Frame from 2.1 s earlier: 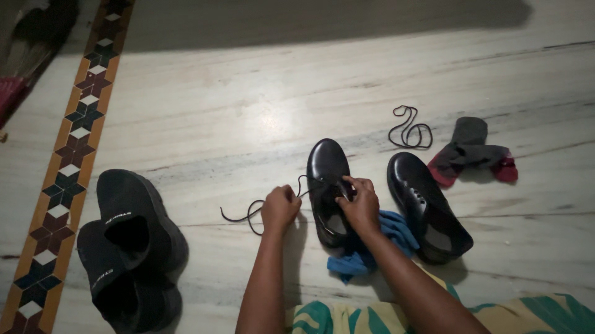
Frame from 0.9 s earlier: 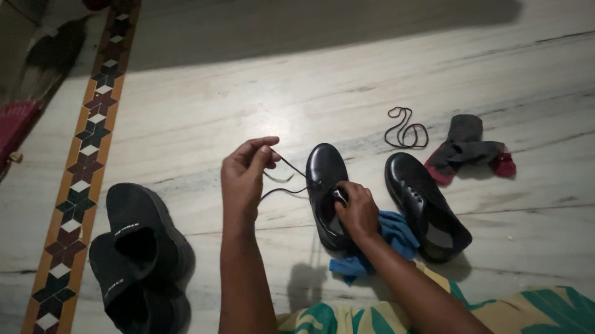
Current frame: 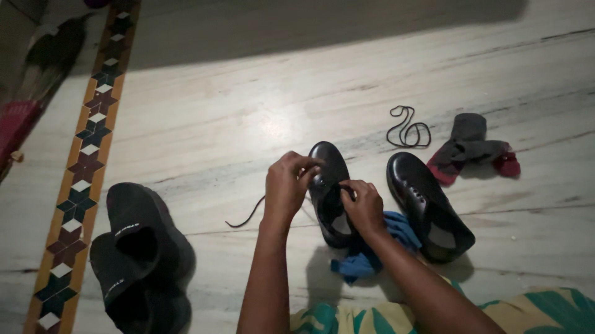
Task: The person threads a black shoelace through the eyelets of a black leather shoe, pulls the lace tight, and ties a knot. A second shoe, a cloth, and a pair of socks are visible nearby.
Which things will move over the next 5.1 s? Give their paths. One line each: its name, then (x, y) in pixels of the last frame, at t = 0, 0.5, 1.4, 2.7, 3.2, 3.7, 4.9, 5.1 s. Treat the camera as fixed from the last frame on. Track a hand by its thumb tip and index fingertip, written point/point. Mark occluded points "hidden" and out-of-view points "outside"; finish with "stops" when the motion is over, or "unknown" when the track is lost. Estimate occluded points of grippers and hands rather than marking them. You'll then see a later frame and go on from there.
left hand: (315, 171)/(316, 165) (322, 192)/(324, 187) (324, 183)/(321, 179) (335, 192)/(332, 190) (337, 192)/(335, 190) (337, 192)/(333, 190) (336, 194)/(329, 186) (337, 193)/(330, 184)
right hand: (342, 191)/(342, 185) (343, 189)/(343, 183) (346, 191)/(345, 184) (347, 191)/(346, 185) (347, 192)/(346, 185) (346, 191)/(345, 185) (345, 187)/(345, 184) (352, 183)/(351, 183)

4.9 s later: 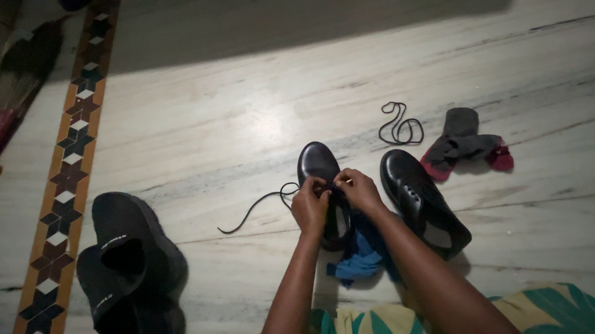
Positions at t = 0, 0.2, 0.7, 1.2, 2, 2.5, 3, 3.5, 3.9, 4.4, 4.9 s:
black shoelace: (292, 192) (293, 191) (315, 182) stops
left hand: (329, 191)/(321, 184) (329, 191)/(322, 181) (321, 191)/(312, 176) (301, 195)/(298, 179) (311, 190)/(305, 181) (308, 192)/(305, 190) (298, 191)/(298, 187) (306, 192)/(304, 190) (302, 190)/(298, 190) stops
right hand: (338, 184)/(338, 181) (345, 180)/(344, 180) (380, 160)/(378, 160) (446, 131)/(437, 131) (388, 171)/(385, 173) (334, 189)/(330, 179) (338, 190)/(340, 186) (341, 187)/(341, 185) (346, 187)/(348, 186) (344, 185)/(348, 184) (348, 190)/(349, 186)

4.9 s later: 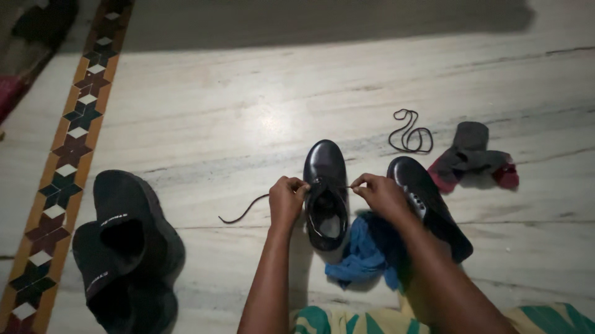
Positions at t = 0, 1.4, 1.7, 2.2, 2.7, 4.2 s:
right hand: (355, 191)/(356, 187) (556, 116)/(533, 116) (495, 143)/(486, 135) (359, 191)/(352, 179) (347, 193)/(349, 188) (387, 186)/(390, 187)

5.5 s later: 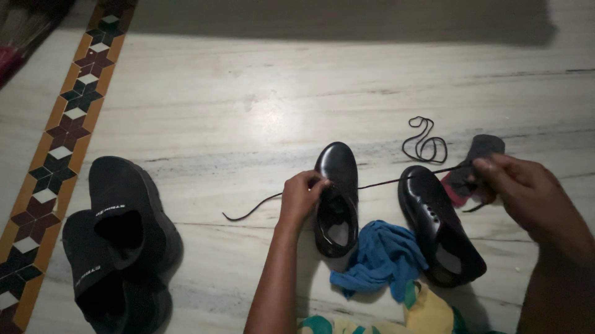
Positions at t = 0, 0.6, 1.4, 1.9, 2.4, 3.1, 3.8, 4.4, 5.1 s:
black shoelace: (344, 187) (354, 186) (346, 192) (343, 193) (336, 189) (331, 191) (331, 192) (331, 190) (314, 187)
left hand: (329, 184)/(325, 183) (322, 179)/(319, 180) (317, 183)/(313, 174) (332, 204)/(322, 188) (330, 201)/(323, 188) (325, 195)/(324, 189) (325, 196)/(324, 190) (326, 190)/(327, 185) (280, 161)/(287, 163)
right hand: (484, 161)/(478, 186) (565, 143)/(557, 140) (441, 176)/(457, 122) (415, 189)/(409, 179) (378, 186)/(367, 180) (343, 198)/(342, 193) (336, 194)/(337, 191) (336, 194)/(338, 191) (369, 196)/(366, 185)

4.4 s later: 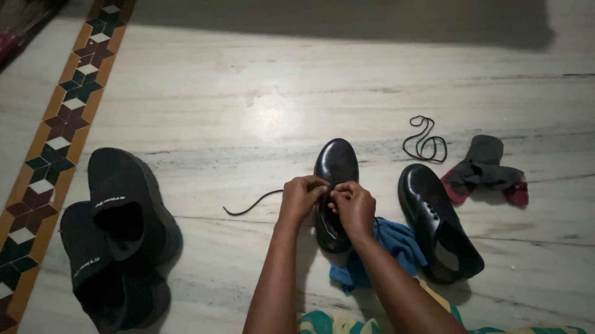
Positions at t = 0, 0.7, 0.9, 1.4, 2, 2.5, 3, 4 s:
black shoelace: (329, 188) (313, 185) (312, 186) (296, 190) (307, 190) stops
left hand: (324, 189)/(326, 184) (279, 159)/(286, 161) (272, 156)/(279, 161) (238, 138)/(247, 138) (321, 192)/(322, 184) (312, 193)/(307, 195) (315, 200)/(312, 198) (317, 182)/(311, 180)
right hand: (334, 193)/(336, 190) (368, 194)/(365, 184) (375, 179)/(369, 168) (347, 205)/(358, 195) (347, 206)/(351, 187) stops

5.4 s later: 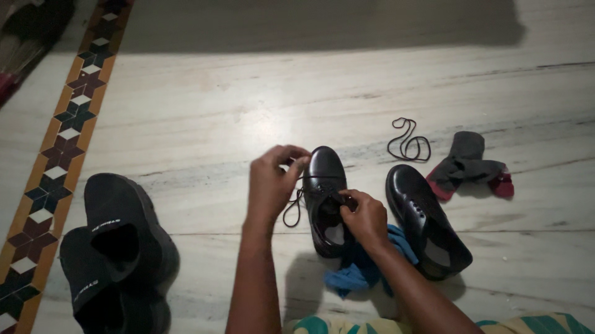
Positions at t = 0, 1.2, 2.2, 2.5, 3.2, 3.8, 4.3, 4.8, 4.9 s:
black shoelace: (299, 195) (309, 192) (298, 193) (297, 194) (325, 191) (344, 195) (339, 198) (320, 197) (319, 197)
left hand: (308, 160)/(308, 156) (326, 186)/(326, 181) (331, 199)/(327, 195) (331, 200)/(327, 197) (318, 196)/(318, 188) (297, 197)/(299, 182) (299, 197)/(296, 197) (307, 201)/(304, 196) (308, 200)/(304, 196)
right hand: (344, 208)/(344, 193) (339, 200)/(342, 195) (343, 200)/(339, 199) (341, 201)/(340, 199) (360, 183)/(355, 184) (445, 153)/(440, 156) (373, 191)/(370, 183) (335, 201)/(336, 195) (336, 202)/(337, 198)

